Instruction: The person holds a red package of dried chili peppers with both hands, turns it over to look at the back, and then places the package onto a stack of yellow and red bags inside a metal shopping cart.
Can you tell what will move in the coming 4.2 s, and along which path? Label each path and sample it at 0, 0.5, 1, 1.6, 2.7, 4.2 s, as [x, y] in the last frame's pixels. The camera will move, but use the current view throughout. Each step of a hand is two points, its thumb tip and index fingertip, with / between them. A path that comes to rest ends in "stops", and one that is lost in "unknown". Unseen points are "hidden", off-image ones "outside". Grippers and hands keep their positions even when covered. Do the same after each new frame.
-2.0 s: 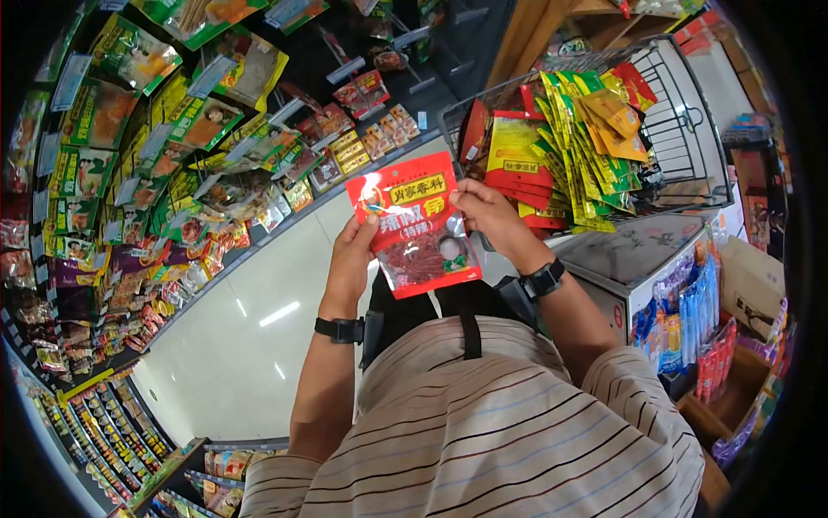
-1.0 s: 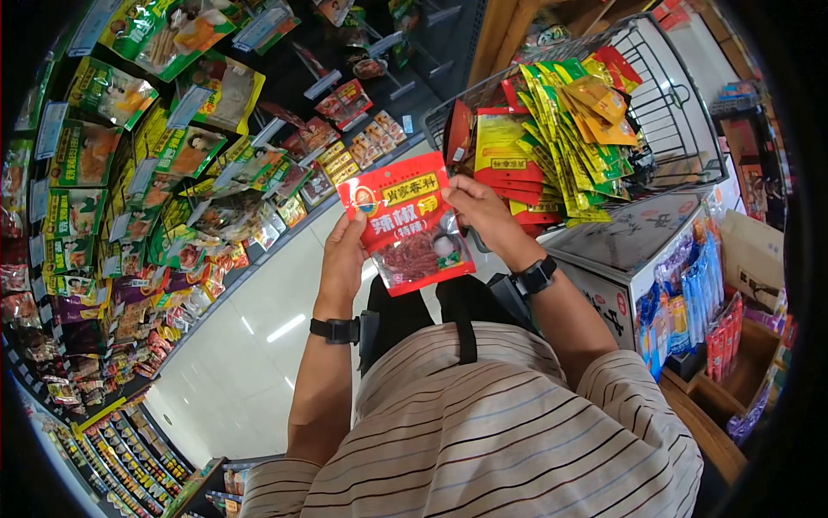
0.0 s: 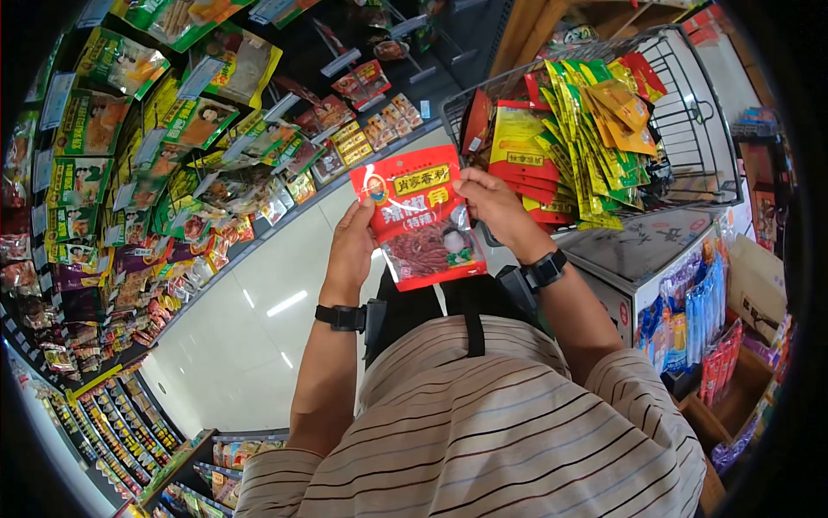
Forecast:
red dried chili pepper package: [418, 219] [427, 221] [436, 221] [436, 218] [433, 226] [414, 224]
left hand: [366, 200]/[380, 190] [377, 203]/[392, 196] [389, 196]/[403, 185] [389, 192]/[403, 186] [379, 199]/[398, 187] [360, 206]/[374, 196]
right hand: [458, 181]/[451, 183] [462, 194]/[456, 197] [473, 191]/[463, 189] [476, 183]/[466, 183] [477, 180]/[465, 179] [453, 181]/[445, 185]

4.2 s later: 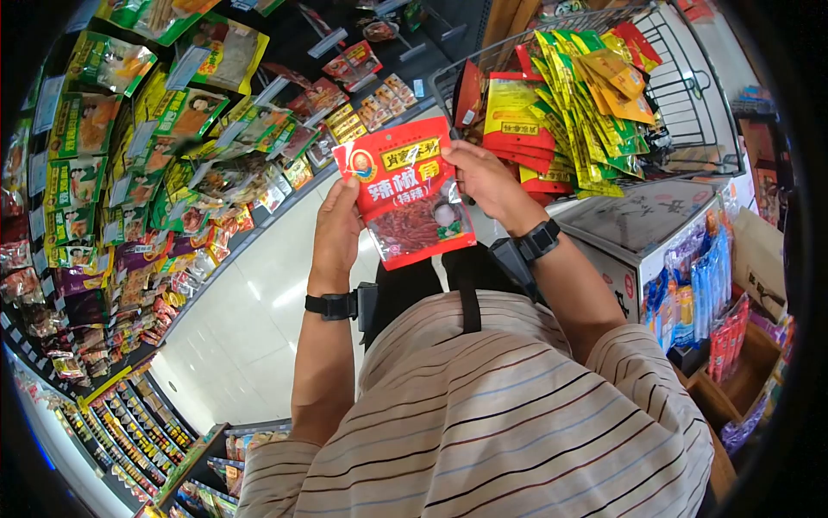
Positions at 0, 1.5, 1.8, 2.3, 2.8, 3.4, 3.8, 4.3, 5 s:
red dried chili pepper package: [406, 194] [385, 141] [376, 125] [373, 112] [370, 107] [365, 96] [352, 80] [348, 70] [348, 70]
left hand: [350, 179]/[365, 169] [360, 111]/[359, 117] [351, 103]/[354, 109] [346, 98]/[349, 102] [344, 96]/[346, 99] [343, 91]/[345, 93] [349, 100]/[341, 86] [354, 115]/[360, 115] [349, 139]/[356, 146]
right hand: [444, 149]/[436, 154] [399, 103]/[401, 106] [389, 94]/[388, 97] [392, 75]/[389, 80] [390, 74]/[386, 78] [383, 63]/[381, 68] [380, 58]/[381, 61] [363, 93]/[361, 97] [528, 137]/[522, 136]

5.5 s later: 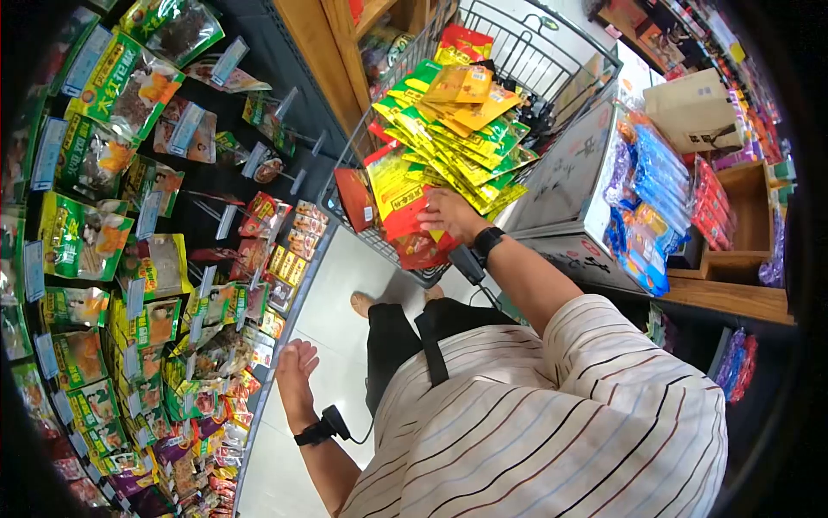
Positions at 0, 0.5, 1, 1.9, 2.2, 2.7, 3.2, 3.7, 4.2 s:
red dried chili pepper package: [399, 189] [397, 188] [387, 194] [344, 235] [341, 244] [339, 244] [306, 229] [303, 271] [318, 263]
left hand: [289, 347]/[300, 341] [306, 348]/[314, 343] [313, 354]/[321, 348] [307, 272]/[317, 251] [295, 282]/[305, 260] [291, 289]/[300, 270] [333, 307]/[295, 278] [278, 318]/[287, 286] [278, 318]/[284, 293]
right hand: [430, 193]/[427, 193] [427, 196]/[423, 198] [418, 187]/[408, 183] [441, 164]/[414, 146] [401, 230]/[387, 224] [385, 234]/[380, 237] [369, 259]/[368, 253] [363, 311]/[348, 295] [363, 254]/[355, 253]

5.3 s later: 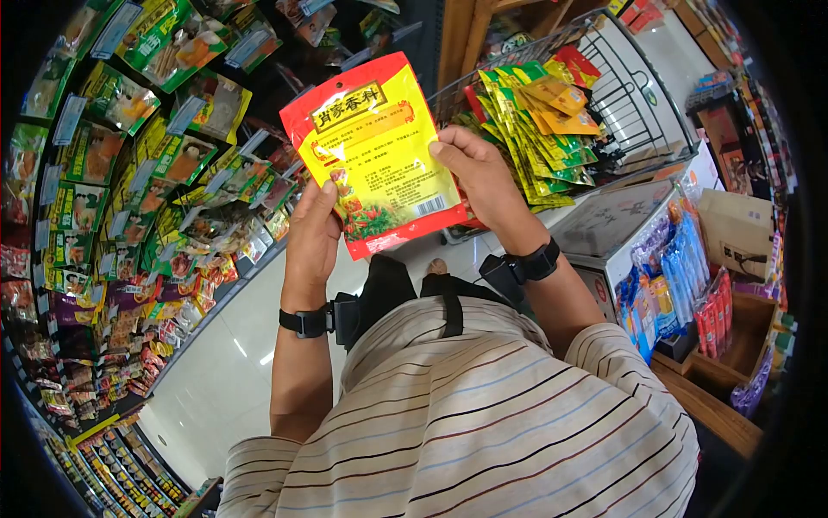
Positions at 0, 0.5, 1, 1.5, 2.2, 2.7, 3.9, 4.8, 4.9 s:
red dried chili pepper package: [375, 155] [364, 156] [356, 156] [360, 178] [351, 183] [349, 166] [335, 138] [327, 121] [327, 121]
left hand: [329, 183]/[339, 162] [321, 184]/[330, 163] [327, 182]/[336, 167] [368, 201]/[356, 176] [327, 171]/[330, 177] [332, 155]/[330, 163] [316, 142]/[320, 145] [321, 149]/[328, 155] [322, 159]/[329, 164]
right hand: [435, 148]/[427, 148] [432, 144]/[422, 140] [378, 166]/[377, 143] [366, 167]/[364, 155] [364, 161]/[366, 163] [362, 145]/[369, 150] [348, 119]/[353, 121] [339, 149]/[339, 148] [352, 149]/[350, 146]

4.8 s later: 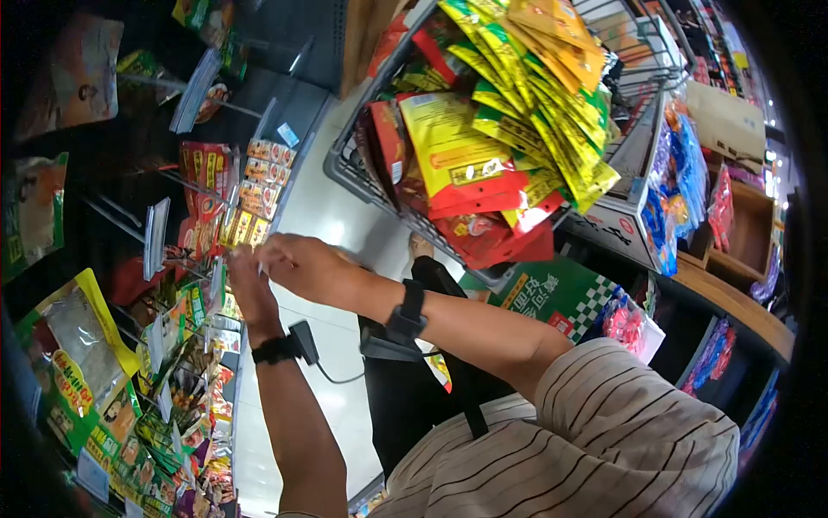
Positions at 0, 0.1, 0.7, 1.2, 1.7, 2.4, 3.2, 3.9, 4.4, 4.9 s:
red dried chili pepper package: [459, 153] [459, 153] [458, 156] [511, 202] [593, 348] [488, 377] [512, 363] [426, 443] [344, 400] [269, 319]
left hand: [236, 252]/[246, 241] [251, 273]/[259, 258] [331, 389]/[325, 361] [371, 413]/[359, 379] [607, 432]/[590, 377] [475, 508]/[477, 462] [498, 511]/[447, 505] [400, 507]/[374, 457] [300, 456]/[296, 405] [258, 344]/[263, 312]
right hand: [272, 263]/[270, 258] [303, 270]/[295, 264] [497, 222]/[491, 209] [592, 222]/[585, 203] [725, 371]/[713, 389] [609, 383]/[572, 370] [631, 362]/[600, 353] [593, 447]/[581, 457] [472, 397]/[433, 390] [301, 359]/[282, 300]

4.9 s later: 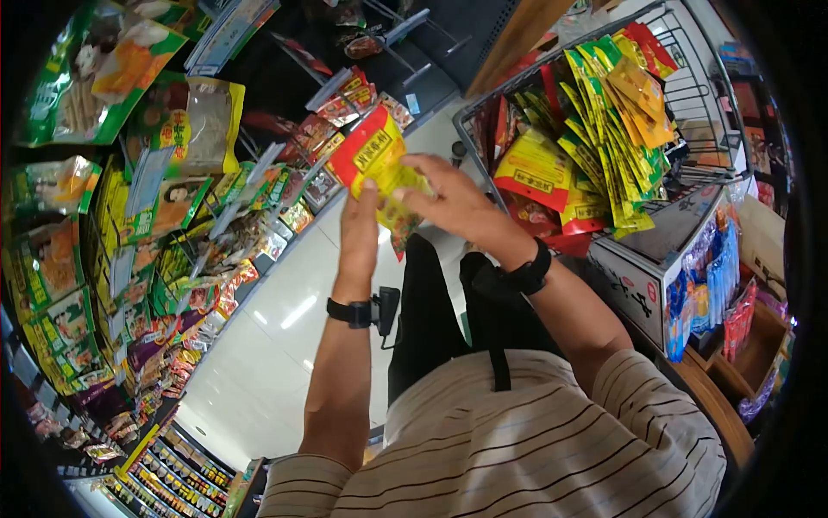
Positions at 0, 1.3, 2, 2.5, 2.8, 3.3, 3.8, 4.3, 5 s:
red dried chili pepper package: [383, 175] [376, 128] [359, 114] [353, 101] [347, 101] stops
red dried chili pepper package: [533, 168] [533, 168] [533, 168] [533, 168] [533, 168] [533, 168] [535, 164] [568, 186] [551, 249]
left hand: [370, 181]/[376, 173] [354, 135]/[356, 135] [341, 122]/[345, 121] [337, 123]/[329, 116] [334, 127]/[329, 116] [354, 152]/[349, 146] [375, 231]/[368, 217] [452, 245]/[436, 219] [540, 263]/[541, 241]
right hand: [402, 195]/[407, 160] [384, 116]/[389, 112] [370, 99]/[370, 95] [373, 85]/[377, 77] [371, 107]/[368, 97] [507, 150]/[505, 132] [550, 197]/[549, 184] [620, 199]/[614, 190] [665, 238]/[643, 218]

